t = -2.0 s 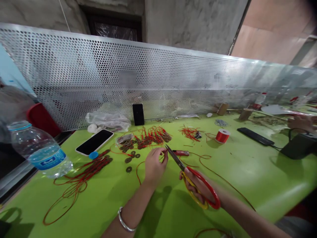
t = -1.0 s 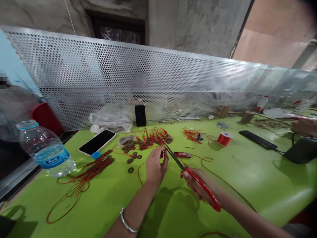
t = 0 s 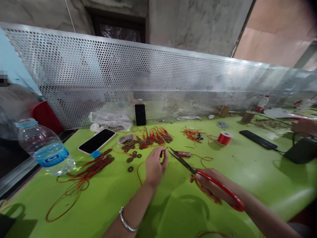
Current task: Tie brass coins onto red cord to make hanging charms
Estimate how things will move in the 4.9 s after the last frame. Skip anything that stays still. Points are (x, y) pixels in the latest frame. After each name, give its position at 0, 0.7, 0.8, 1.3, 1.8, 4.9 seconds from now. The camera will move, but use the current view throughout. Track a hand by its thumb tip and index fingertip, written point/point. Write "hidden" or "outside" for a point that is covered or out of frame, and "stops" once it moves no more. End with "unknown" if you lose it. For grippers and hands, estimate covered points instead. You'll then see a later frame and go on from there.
scissors with red and yellow handles: (195, 173) (195, 173) (195, 172) (195, 173) (195, 173) (221, 153)
red lighter: (183, 154) (183, 154) (183, 154) (183, 154) (183, 154) (180, 141)
length of red cord: (165, 149) (170, 153) (171, 154) (171, 154) (171, 153) (171, 148)
left hand: (166, 152)/(167, 153) (169, 156)/(172, 155) stops

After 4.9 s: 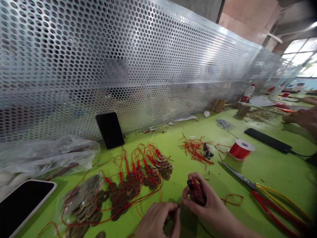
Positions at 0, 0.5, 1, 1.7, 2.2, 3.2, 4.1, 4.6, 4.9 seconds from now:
red lighter: (196, 190) (196, 188) (197, 195) (201, 184) (203, 204) stops
length of red cord: (179, 205) (179, 204) (173, 202) (176, 201) (174, 201) (175, 201) stops
right hand: (183, 201)/(186, 181) (185, 197)/(187, 178) (190, 181)/(190, 191) (186, 191)/(190, 180) (192, 184)/(204, 212) (192, 189)/(203, 212) (191, 185)/(205, 218) (191, 189)/(204, 214) (191, 189)/(204, 214)

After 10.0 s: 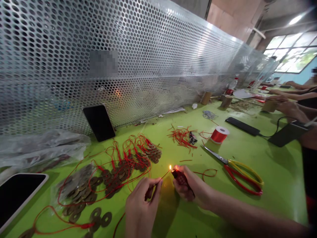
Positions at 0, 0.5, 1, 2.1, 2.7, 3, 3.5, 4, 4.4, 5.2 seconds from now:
red lighter: (181, 180) (181, 180) (182, 180) hidden (203, 162) stops
length of red cord: (161, 178) (162, 178) (161, 178) (161, 178) (162, 181) (162, 182) (163, 182) (162, 182) (165, 176) (166, 174)
left hand: (161, 182)/(161, 187) (160, 183)/(160, 188) (161, 182)/(161, 187) (162, 183)/(162, 186) (159, 185)/(160, 189) (159, 185)/(160, 190) (158, 187)/(160, 192) (159, 186)/(160, 184) (163, 181)/(164, 177) (167, 177)/(167, 177)
right hand: (175, 169)/(182, 183) (175, 169)/(182, 185) (175, 168)/(183, 186) (186, 160)/(184, 160) (173, 174)/(173, 174) (171, 175)/(172, 175) (172, 175)/(171, 175) (172, 175)/(172, 174) (173, 176)/(171, 175) (173, 176)/(170, 171)

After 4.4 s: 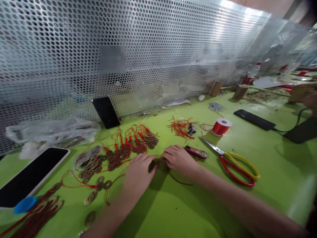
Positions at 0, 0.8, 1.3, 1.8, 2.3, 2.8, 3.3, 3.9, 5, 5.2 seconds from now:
left hand: (155, 163)/(156, 161) (159, 160)/(160, 161) (159, 161)/(159, 162) (160, 161)/(159, 161) (160, 161)/(159, 162) (160, 161)/(159, 162) (157, 161)/(155, 145) (159, 161)/(160, 163) stops

